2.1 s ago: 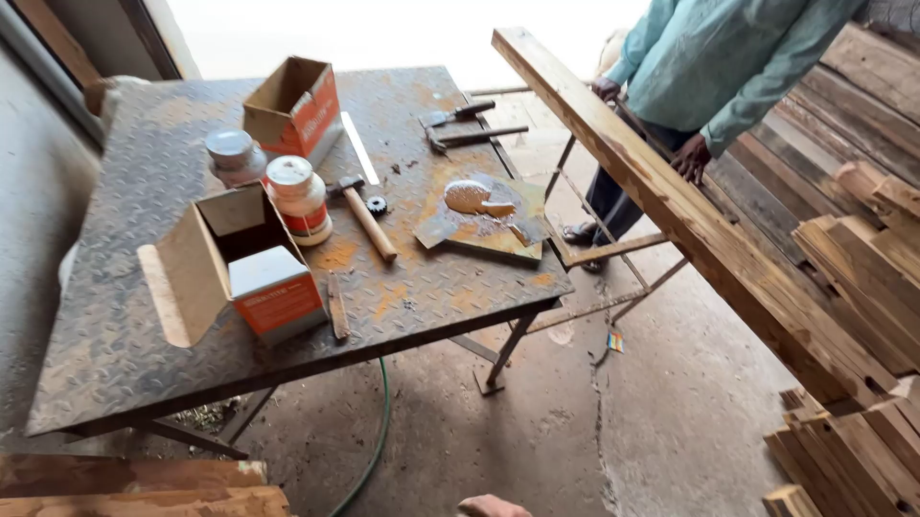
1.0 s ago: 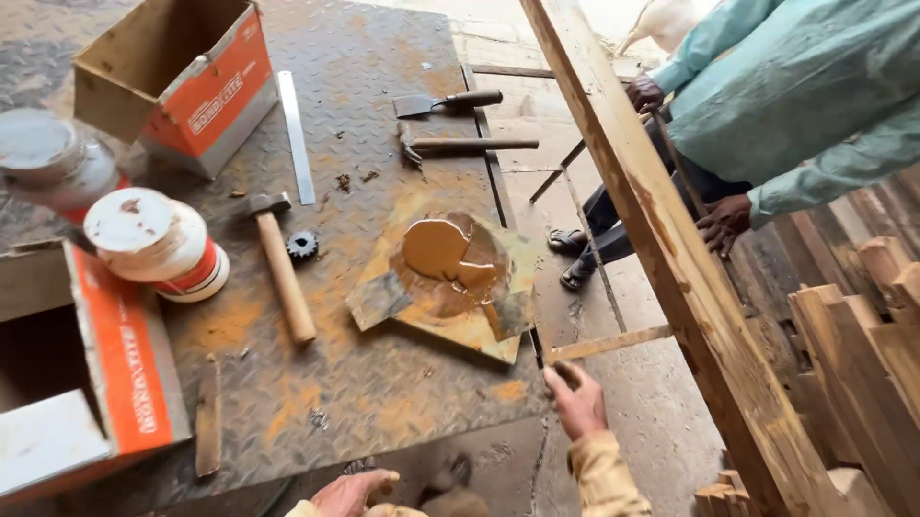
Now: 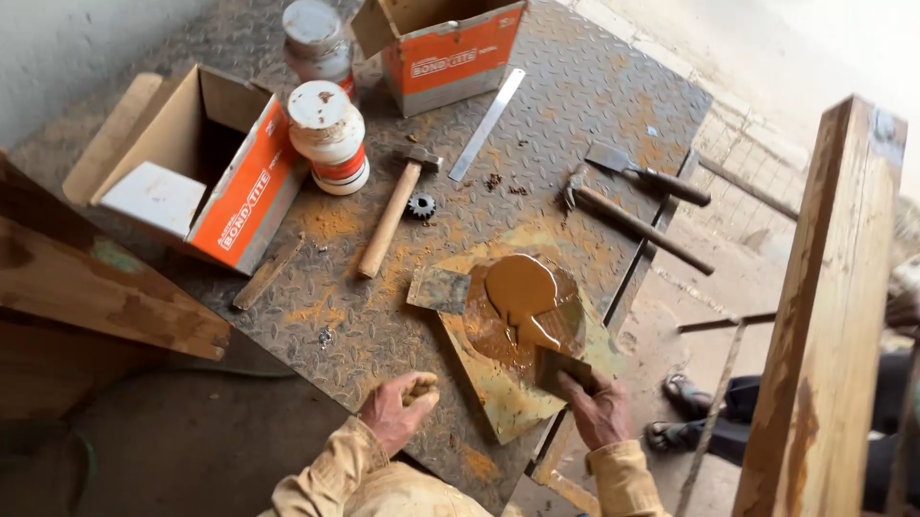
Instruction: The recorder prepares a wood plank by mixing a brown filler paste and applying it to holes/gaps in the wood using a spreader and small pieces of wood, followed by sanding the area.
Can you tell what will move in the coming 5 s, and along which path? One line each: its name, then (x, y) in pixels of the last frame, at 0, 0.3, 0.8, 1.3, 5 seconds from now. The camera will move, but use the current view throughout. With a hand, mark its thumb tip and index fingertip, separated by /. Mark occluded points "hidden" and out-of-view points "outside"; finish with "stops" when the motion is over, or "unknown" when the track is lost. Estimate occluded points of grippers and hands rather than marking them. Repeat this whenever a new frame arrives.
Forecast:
flat metal spreader blade: (561, 372) (537, 335) (513, 325) (533, 333) (604, 392)
left hand: (430, 398)/(433, 387) (421, 372)/(422, 362) (417, 359)/(417, 352) (421, 356)/(422, 350) (287, 102)/(287, 90)
right hand: (563, 378)/(563, 367) (540, 341)/(532, 327) (533, 328)/(512, 321) (548, 344)/(532, 337) (596, 433)/(600, 421)

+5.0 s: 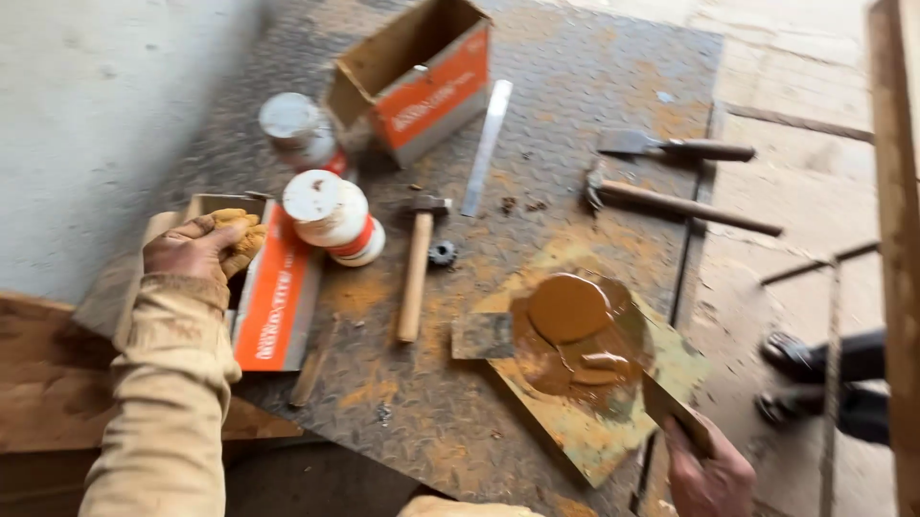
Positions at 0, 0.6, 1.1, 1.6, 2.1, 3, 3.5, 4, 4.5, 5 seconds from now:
flat metal spreader blade: (673, 412) (683, 414) (666, 407) (585, 376) (587, 362) (575, 354) (587, 383) (596, 359) (605, 352) (608, 337)
left hand: (256, 225)/(253, 211) (591, 353)/(602, 354) (586, 366)/(611, 350) (476, 347)/(480, 340) (435, 345)/(436, 335) (428, 352)/(429, 339) (440, 355)/(441, 344) stops
right hand: (678, 455)/(678, 439) (683, 425)/(689, 409) (668, 418)/(671, 401) (599, 389)/(590, 365) (601, 374)/(585, 357) (589, 358)/(579, 346) (607, 391)/(589, 373) (608, 369)/(593, 359) (616, 368)/(604, 353) (621, 348)/(611, 333)

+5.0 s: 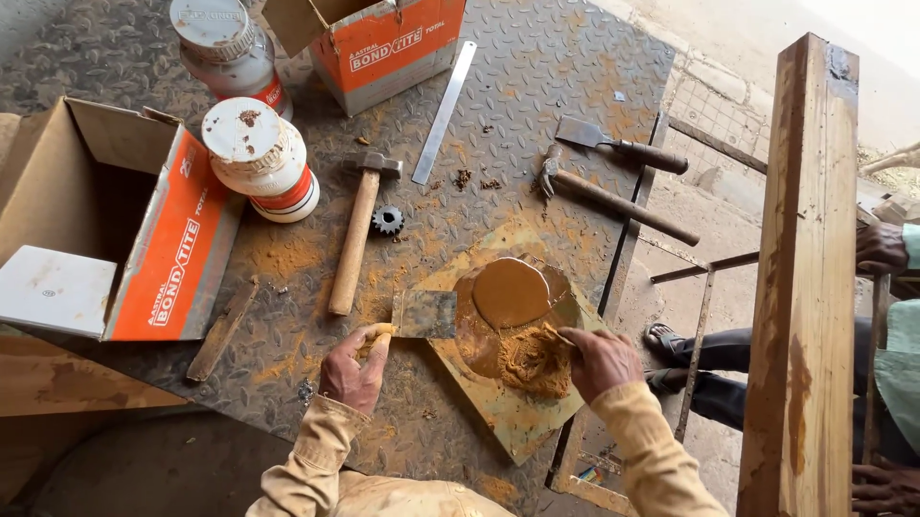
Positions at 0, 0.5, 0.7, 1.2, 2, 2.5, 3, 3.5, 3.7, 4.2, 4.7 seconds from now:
flat metal spreader blade: (559, 337) (539, 375) (572, 360) (569, 378) (564, 383) (556, 357) (531, 386) (538, 370) (527, 366) (575, 343) (558, 379)
right hand: (572, 350)/(562, 333) (556, 382)/(543, 367) (580, 368)/(572, 359) (558, 381)/(555, 388) (564, 392)/(554, 371) (558, 354)/(550, 349) (547, 390)/(536, 369) (553, 384)/(543, 367) (540, 383)/(535, 361) (583, 342)/(581, 344) (557, 376)/(549, 382)

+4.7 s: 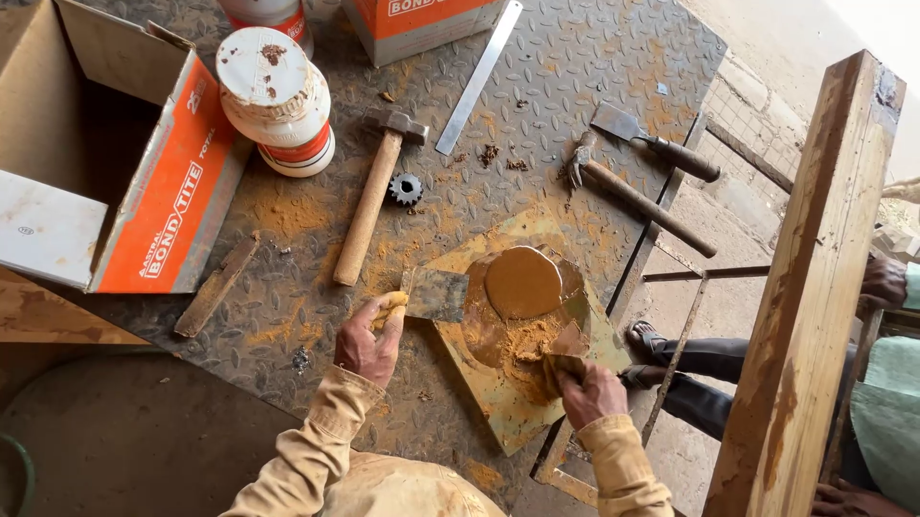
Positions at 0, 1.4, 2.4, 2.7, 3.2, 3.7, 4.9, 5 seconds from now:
flat metal spreader blade: (563, 372) (553, 364) (537, 368) (569, 351) (585, 354) (557, 355) (523, 387) (559, 360)
left hand: (398, 313)/(398, 298) (387, 316)/(388, 304) (387, 309)/(388, 297) (390, 309)/(390, 296) (390, 305)/(387, 291) (381, 307)/(378, 292) (371, 311)/(369, 296) (371, 311)/(371, 295)
right hand: (564, 369)/(554, 374) (556, 365)/(548, 360) (554, 379)/(540, 358) (569, 362)/(560, 343) (581, 361)/(576, 354) (559, 355)/(554, 356) (542, 390)/(530, 362) (561, 364)/(549, 347)

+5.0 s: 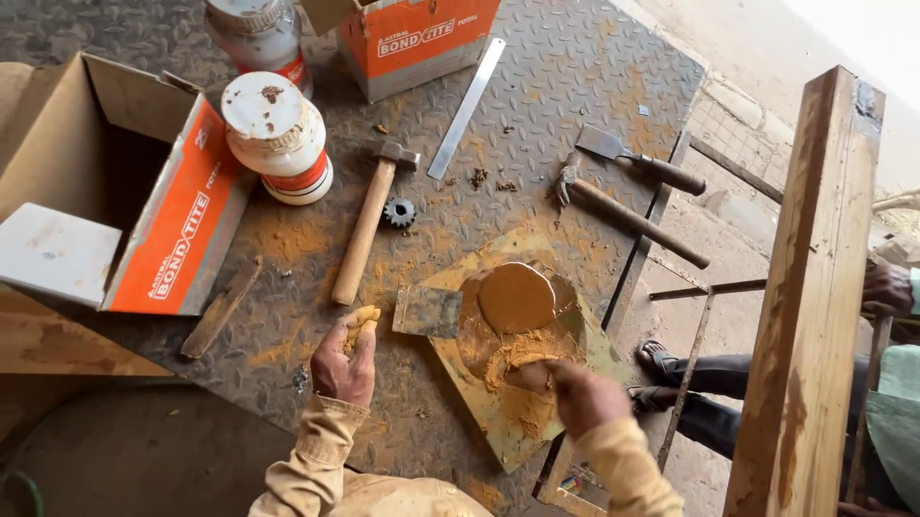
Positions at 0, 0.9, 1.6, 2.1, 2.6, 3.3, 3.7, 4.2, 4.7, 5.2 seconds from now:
flat metal spreader blade: (553, 373) (521, 367) (531, 388) (564, 361) (501, 360) (539, 376) (544, 397) (585, 364) (577, 370) (564, 377)
left hand: (368, 327)/(368, 312) (361, 329)/(358, 315) (356, 332)/(356, 316) (340, 330)/(344, 316) (331, 334)/(331, 319) (336, 333)/(336, 317) (347, 328)/(346, 313) (348, 327)/(346, 310) (349, 324)/(343, 302) (356, 322)/(355, 305)
right hand: (555, 377)/(543, 360) (541, 375)/(522, 356) (542, 391)/(539, 369) (569, 360)/(558, 348) (512, 374)/(494, 361) (538, 384)/(521, 373) (546, 403)/(536, 391) (571, 365)/(562, 355) (579, 374)/(581, 379) (564, 380)/(566, 376)

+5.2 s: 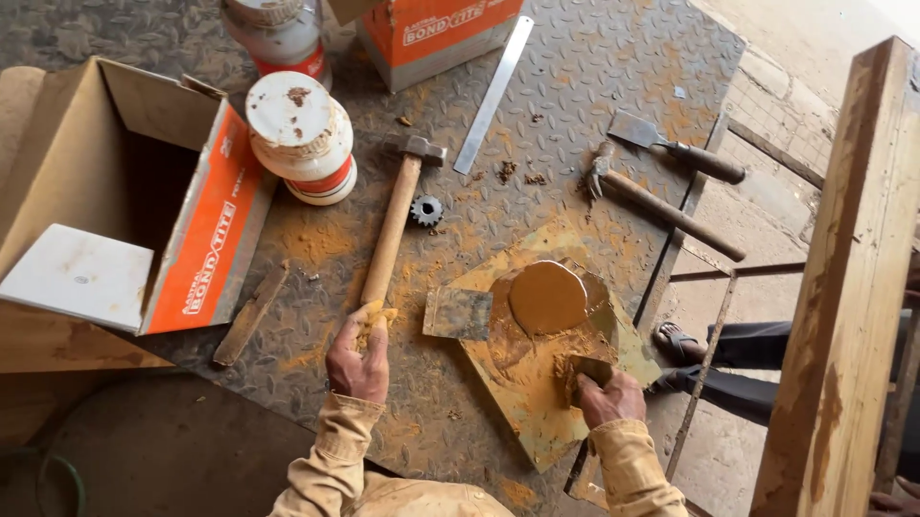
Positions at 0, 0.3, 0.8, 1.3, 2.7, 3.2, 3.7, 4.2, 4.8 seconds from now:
flat metal spreader blade: (586, 375) (561, 366) (545, 392) (541, 379) (572, 364) (551, 387) (557, 375) (619, 351) (591, 370)
left hand: (381, 323)/(379, 305) (380, 326)/(378, 307) (372, 329)/(371, 312) (373, 329)/(372, 312) (379, 320)/(379, 305) (397, 315)/(397, 299) (380, 319)/(380, 301) stops
right hand: (587, 378)/(588, 374) (569, 372)/(560, 360) (564, 407)/(555, 377) (564, 392)/(550, 379) (579, 368)/(569, 361) (562, 393)/(553, 387) (567, 383)/(570, 358) (607, 357)/(597, 345) (594, 371)/(586, 366)

